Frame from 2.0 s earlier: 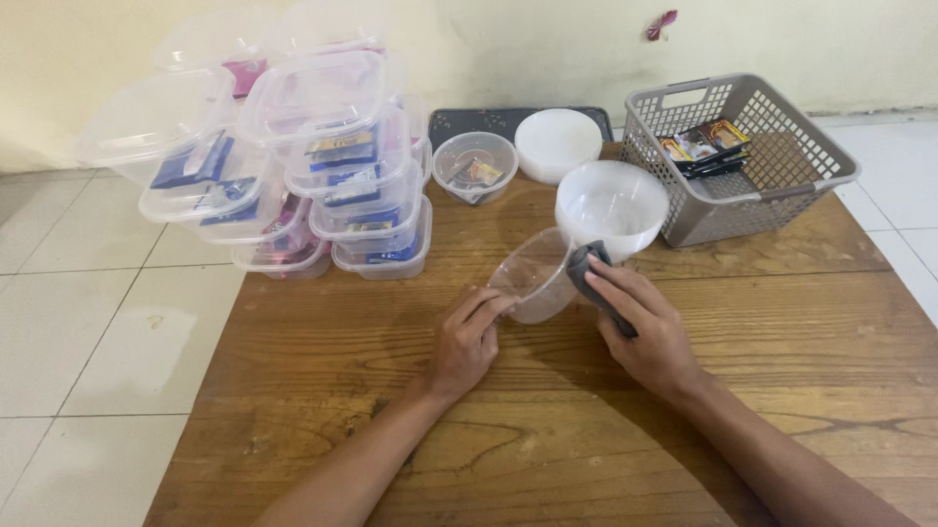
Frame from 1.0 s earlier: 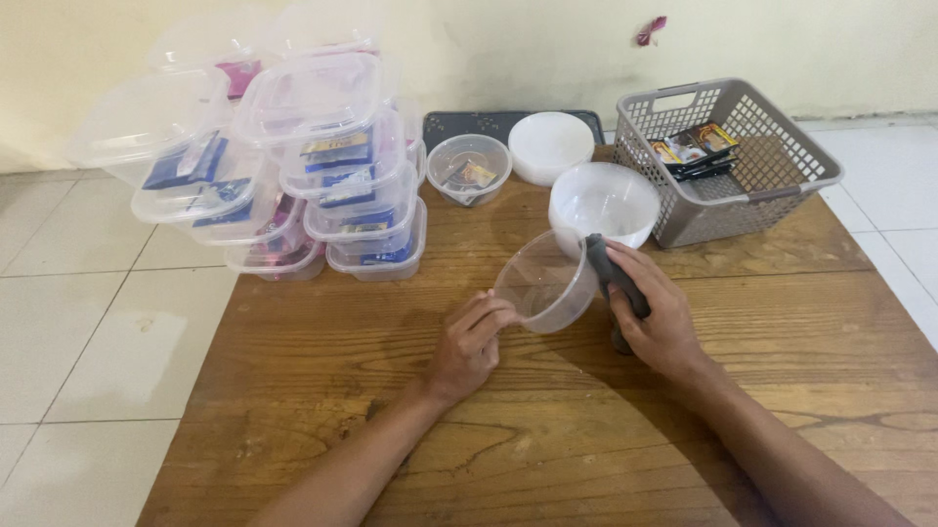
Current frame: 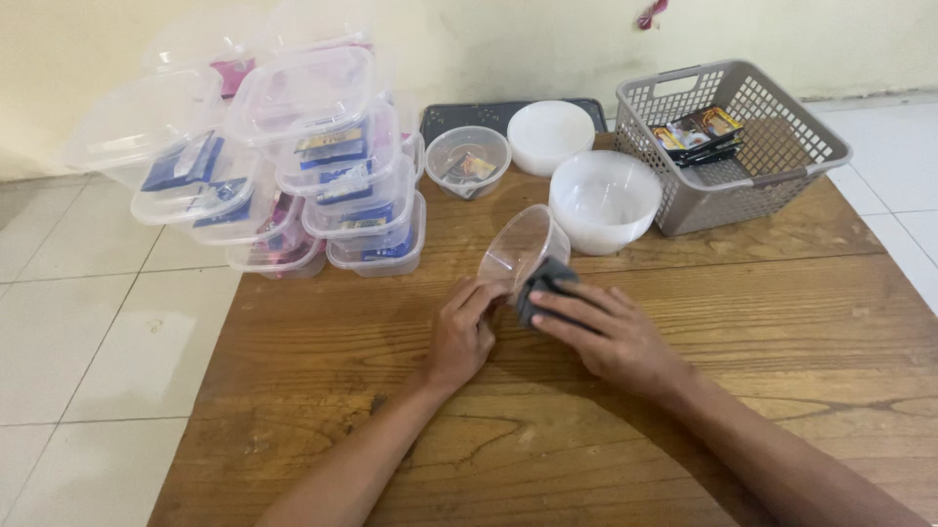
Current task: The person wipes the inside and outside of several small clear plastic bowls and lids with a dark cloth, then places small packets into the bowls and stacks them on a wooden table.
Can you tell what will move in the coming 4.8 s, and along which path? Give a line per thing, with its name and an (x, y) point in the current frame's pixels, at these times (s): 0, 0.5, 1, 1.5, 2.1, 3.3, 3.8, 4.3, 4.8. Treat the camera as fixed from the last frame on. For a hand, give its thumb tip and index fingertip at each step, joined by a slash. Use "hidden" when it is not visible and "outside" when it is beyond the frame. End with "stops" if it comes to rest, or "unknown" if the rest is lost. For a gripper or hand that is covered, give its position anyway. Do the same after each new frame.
clear round plastic bowl: (523, 255) (552, 281) (581, 301) (532, 245) (534, 257) (540, 292) (552, 306) (546, 288) (552, 285)
dark gray cloth: (547, 291) (615, 273) (592, 310) (576, 334) (579, 330) (572, 294) (570, 344) (584, 305) (553, 347)
left hand: (488, 302)/(508, 291) (505, 317)/(517, 316) (523, 332)/(535, 340) (501, 298)/(513, 297) (507, 309)/(515, 306) (542, 356)/(516, 256) (548, 370)/(532, 284) (550, 346)/(541, 284) (520, 326)/(516, 262)
right hand: (581, 333)/(540, 318) (625, 281)/(611, 252) (598, 295)/(601, 255) (580, 321)/(561, 279) (588, 324)/(571, 268) (586, 343)/(553, 320) (585, 369)/(545, 338) (601, 289)/(589, 248) (584, 363)/(528, 338)

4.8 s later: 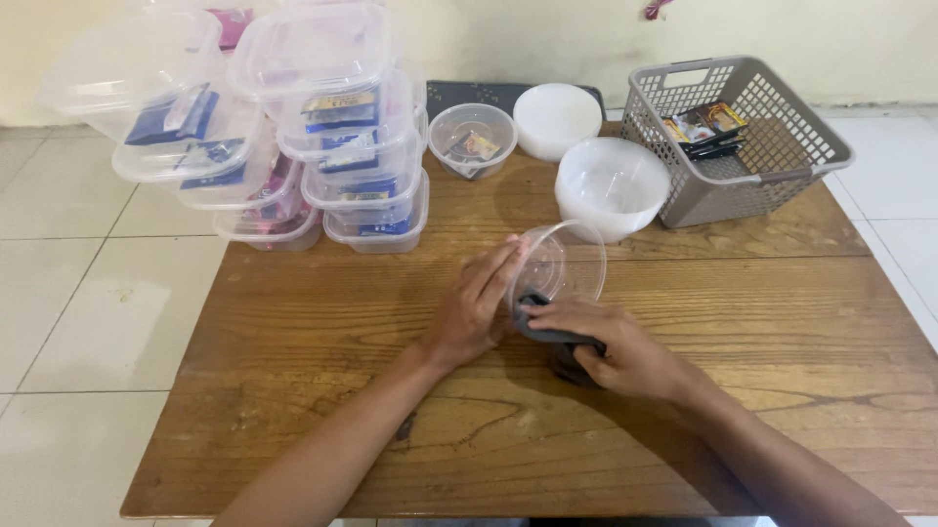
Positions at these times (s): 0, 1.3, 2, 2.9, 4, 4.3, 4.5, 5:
clear round plastic bowl: (557, 274) (516, 243) (535, 268) (548, 272) (493, 210) stops
dark gray cloth: (557, 335) (604, 275) (593, 257) (634, 259) (639, 283) stops
left hand: (521, 313)/(523, 248) (527, 314)/(526, 251) (531, 320)/(516, 307) (533, 324)/(516, 315) (504, 273)/(500, 251) (511, 280)/(509, 263) (512, 281)/(509, 266) (513, 287)/(517, 270)
right hand: (586, 352)/(533, 325) (618, 306)/(589, 268) (607, 304)/(580, 268) (653, 287)/(627, 277) (555, 153)/(553, 137) (555, 164)/(554, 148) (557, 141)/(564, 131) (575, 146)/(577, 147)

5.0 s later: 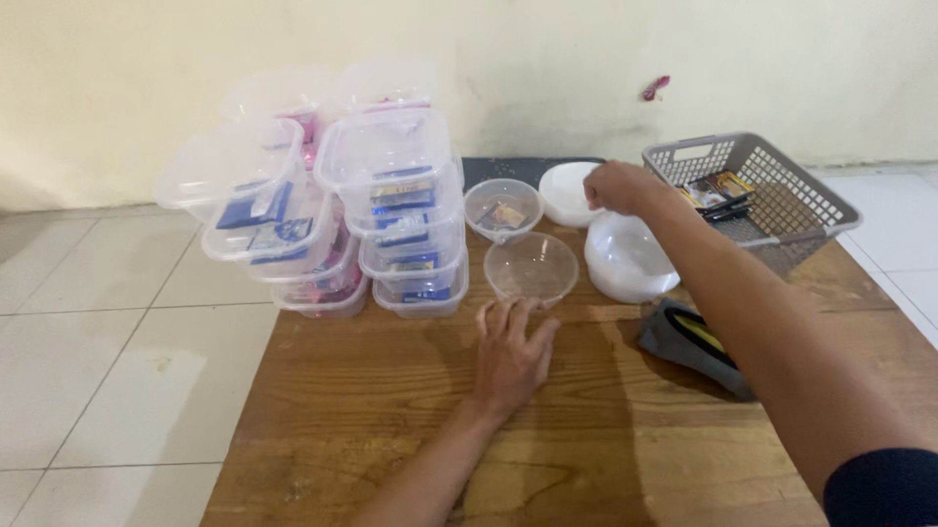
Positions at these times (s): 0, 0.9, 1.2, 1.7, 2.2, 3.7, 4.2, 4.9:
dark gray cloth: (689, 348) (689, 348) (689, 348) (679, 338) (672, 329) (605, 379) (602, 366) (652, 321)
clear round plastic lid: (573, 187) (572, 182) (573, 156) (623, 287) (612, 373) (601, 355) (603, 356) (616, 351)
left hand: (549, 340)/(553, 323) (548, 336)/(551, 326) (551, 335)/(552, 323) (564, 332)/(583, 322) (576, 390)/(601, 362) (597, 433)/(581, 337) (595, 419)/(575, 311) (590, 401)/(574, 361)
right hand: (595, 201)/(596, 203) (587, 194)/(586, 196) (591, 178)/(590, 177) (658, 361)/(639, 338) (671, 376)/(671, 348) (618, 412)/(587, 405) (606, 399)/(581, 383) (662, 363)/(634, 341)

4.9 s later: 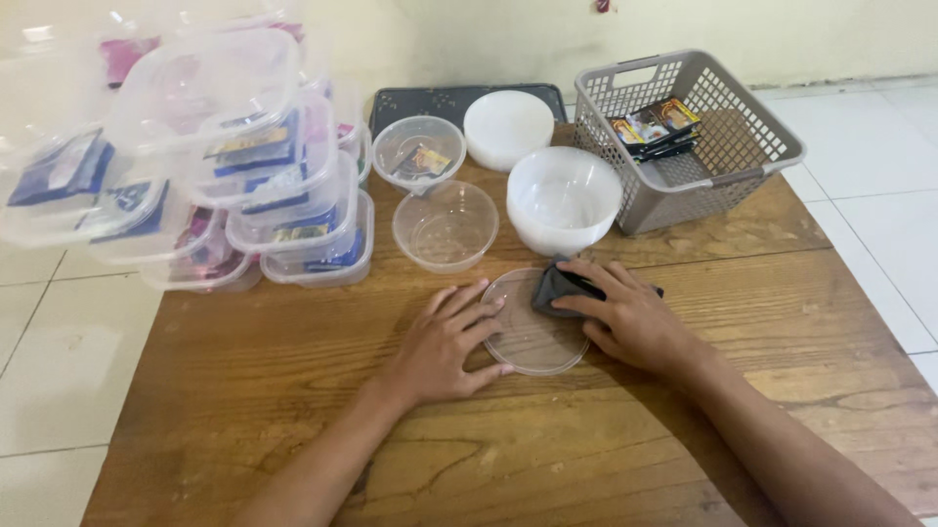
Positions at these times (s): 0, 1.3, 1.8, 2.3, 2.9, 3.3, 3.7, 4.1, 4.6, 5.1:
dark gray cloth: (566, 290) (534, 325) (588, 336) (603, 290) (545, 364) (445, 335) (501, 329) (480, 333) (466, 323) (469, 357)
clear round plastic lid: (536, 321) (528, 310) (532, 319) (526, 317) (522, 348) (520, 366) (518, 376) (513, 375) (512, 353) (514, 322)
left hand: (511, 373)/(498, 330) (517, 358)/(505, 357) (518, 374)/(501, 360) (487, 332)/(491, 334) (534, 360)/(521, 309) (484, 331)/(466, 306) (497, 366)/(505, 301) (513, 369)/(521, 341) (495, 340)/(494, 314) (517, 380)/(525, 354)
right hand: (589, 330)/(560, 307) (552, 364)/(534, 342) (626, 342)/(601, 346) (630, 317)/(607, 296) (569, 343)/(563, 319) (538, 374)/(523, 329) (544, 415)/(534, 331) (544, 413)/(540, 354) (532, 418)/(538, 343) (527, 385)/(542, 334)

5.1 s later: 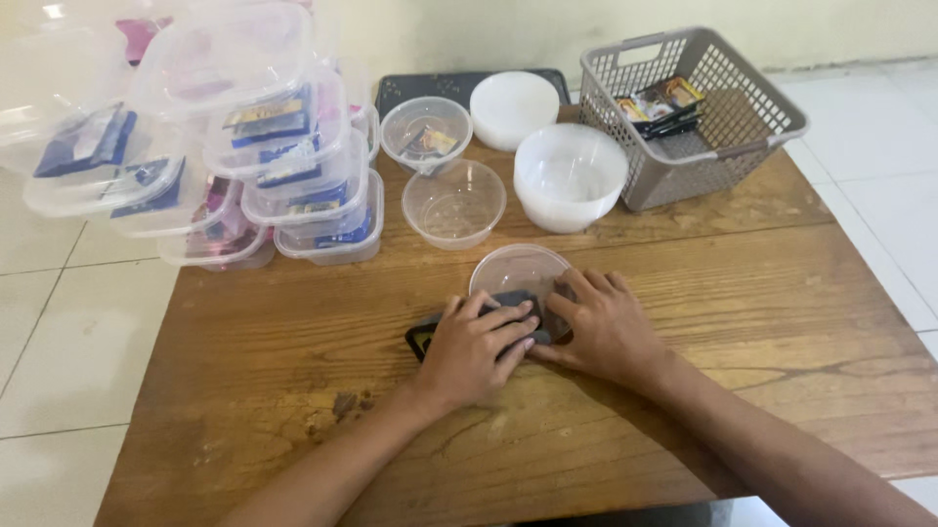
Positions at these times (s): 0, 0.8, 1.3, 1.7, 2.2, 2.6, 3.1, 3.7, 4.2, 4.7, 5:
dark gray cloth: (481, 322) (487, 324) (471, 314) (456, 311) (447, 316) (425, 325) (425, 325) (425, 325) (425, 325) (443, 343) (444, 343)
clear round plastic lid: (522, 291) (524, 283) (528, 279) (533, 287) (550, 290) (578, 286) (585, 290) stops
small black and orange packet: hidden hidden hidden hidden hidden hidden hidden (658, 94) (647, 63) (459, 161) (441, 203)
left hand: (526, 344)/(534, 320) (540, 331)/(537, 307) (516, 318)/(512, 295) (500, 311)/(494, 288) (485, 308)/(474, 289) (531, 341)/(535, 296) (543, 348)/(541, 305) (543, 348)/(541, 307) (536, 341)/(538, 309) (458, 273)/(443, 238) (463, 278)/(448, 248)
right hand: (536, 350)/(550, 301) (566, 332)/(550, 298) (567, 328)/(562, 290) (566, 336)/(570, 308) (578, 343)/(586, 312) (596, 342)/(606, 307) (635, 216)/(632, 212) (640, 140)/(623, 134) (664, 82)/(657, 71) (487, 180)/(471, 162) (453, 214)/(448, 200)

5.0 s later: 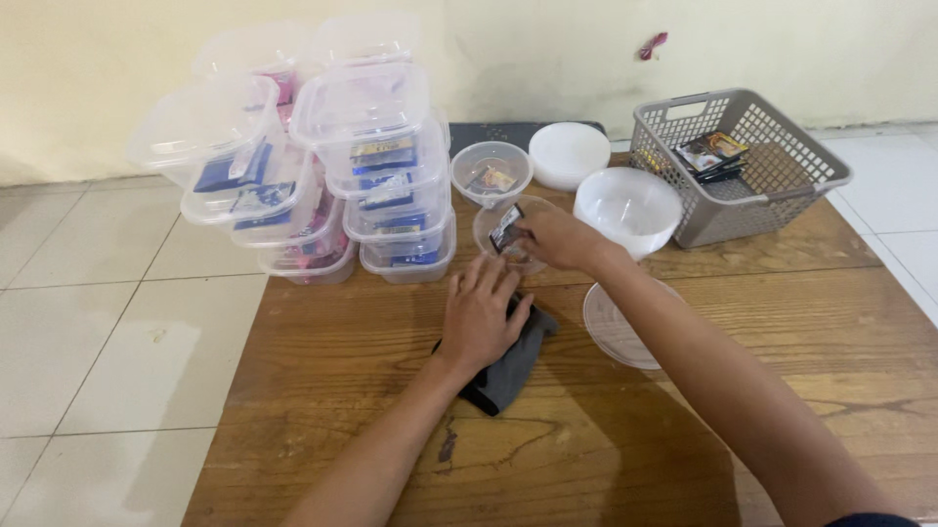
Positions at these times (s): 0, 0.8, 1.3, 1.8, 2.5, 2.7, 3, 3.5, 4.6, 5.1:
clear round plastic bowl: (513, 234) (513, 234) (513, 234) (513, 234) (547, 266) (545, 268) (542, 263) (537, 269) (540, 276) (543, 278)
dark gray cloth: (506, 362) (465, 352) (507, 382) (505, 375) stops
clear round plastic lid: (630, 325) (618, 310) (605, 299) (615, 286) (550, 251) (550, 254) (545, 244) (536, 262) (540, 273) (542, 275)
small black and orange packet: (509, 231) (519, 241) (519, 241) (519, 241) (548, 277) stops
left hand: (529, 300)/(514, 272) (544, 319)/(535, 303) (553, 316)/(547, 304) (531, 298)/(517, 253) (512, 298)/(498, 269) (514, 302)/(511, 270) (521, 304)/(511, 278) (533, 308)/(514, 254) (533, 307)/(516, 288) (524, 321)/(531, 292)
right hand: (515, 242)/(511, 229) (628, 390)/(600, 298) (623, 335)/(618, 312) (679, 265)/(675, 243) (594, 298)/(602, 249) (590, 279)/(590, 247) (573, 303)/(575, 278) (565, 314)/(558, 271) (563, 310)/(557, 287) (552, 322)/(549, 284)

